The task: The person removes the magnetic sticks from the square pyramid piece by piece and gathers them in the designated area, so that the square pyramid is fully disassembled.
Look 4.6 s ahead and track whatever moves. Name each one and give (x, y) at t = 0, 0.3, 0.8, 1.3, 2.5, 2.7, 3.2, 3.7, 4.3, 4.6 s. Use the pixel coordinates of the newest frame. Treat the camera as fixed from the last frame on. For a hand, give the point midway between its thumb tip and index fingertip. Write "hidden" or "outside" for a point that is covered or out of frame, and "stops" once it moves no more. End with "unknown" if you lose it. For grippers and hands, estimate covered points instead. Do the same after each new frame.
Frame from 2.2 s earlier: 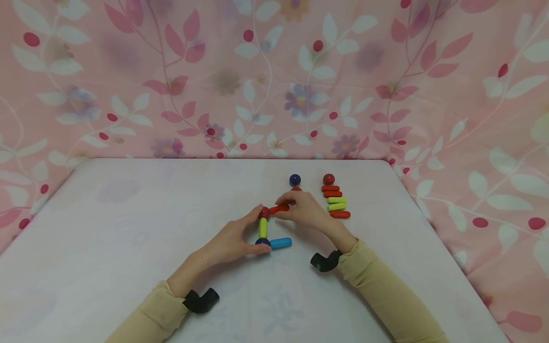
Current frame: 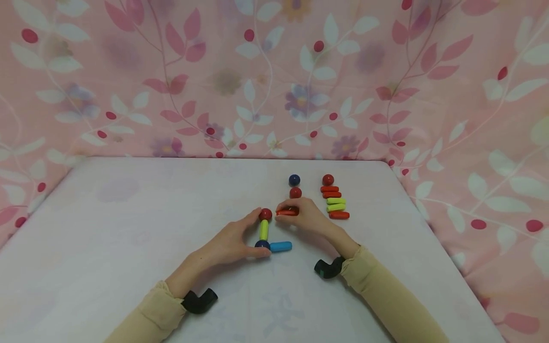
red magnetic stick: (287, 212) (302, 216) (324, 222) (326, 226) stops
right hand: (275, 217) (289, 220) (313, 224) (317, 229) (317, 226) (316, 222) (286, 221) (273, 248) (267, 251) (267, 251)

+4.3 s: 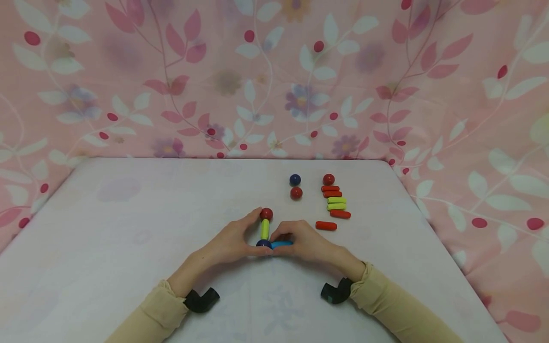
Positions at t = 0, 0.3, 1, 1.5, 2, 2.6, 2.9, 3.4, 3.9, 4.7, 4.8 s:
light blue magnetic stick: (281, 245) (282, 245) (282, 245) (294, 241) (317, 238) (330, 231) (331, 226) (339, 222) (339, 224) stops
right hand: (268, 250) (268, 251) (268, 252) (281, 249) (306, 243) (320, 234) (320, 228) (327, 223) (331, 227) (340, 231) (340, 231)

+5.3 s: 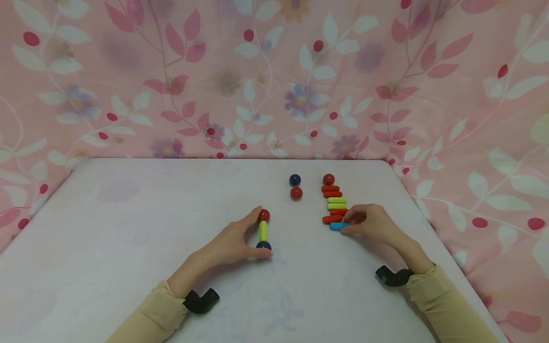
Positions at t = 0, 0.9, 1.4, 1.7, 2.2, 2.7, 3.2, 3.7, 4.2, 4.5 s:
red magnetic ball: (264, 215) (264, 215) (265, 216) (267, 217) (269, 218) (289, 221) (293, 228) (292, 226) (293, 225) (296, 219)
yellow-green magnetic stick: (263, 231) (263, 231) (263, 232) (264, 233) (265, 233) (277, 232) stops
dark blue magnetic ball: (264, 248) (264, 248) (263, 249) (263, 250) (264, 250) (261, 242) (258, 230) stops
right hand: (342, 228) (297, 209) (262, 216) (265, 218) (266, 218) (284, 224) (286, 231) (284, 230) (286, 230) (290, 221)

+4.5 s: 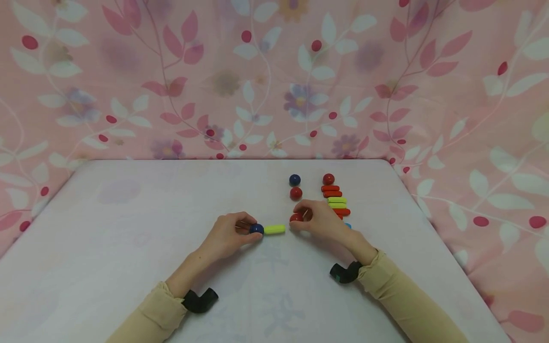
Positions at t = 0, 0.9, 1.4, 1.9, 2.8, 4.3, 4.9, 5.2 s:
red magnetic ball: (296, 219) (299, 204) stops
yellow-green magnetic stick: (274, 230) (275, 229) (275, 229) (275, 229) (275, 229) (278, 236) (293, 230) (300, 229)
dark blue magnetic ball: (256, 230) (257, 229) (257, 230) (257, 229) (257, 229) (261, 234) (260, 224) (264, 212)
left hand: (257, 233) (257, 232) (257, 232) (257, 233) (257, 232) (262, 236) (260, 225) (263, 212)
right hand: (290, 222) (295, 205) (295, 205) (296, 205) (272, 227) (268, 239) (282, 234) (289, 232)

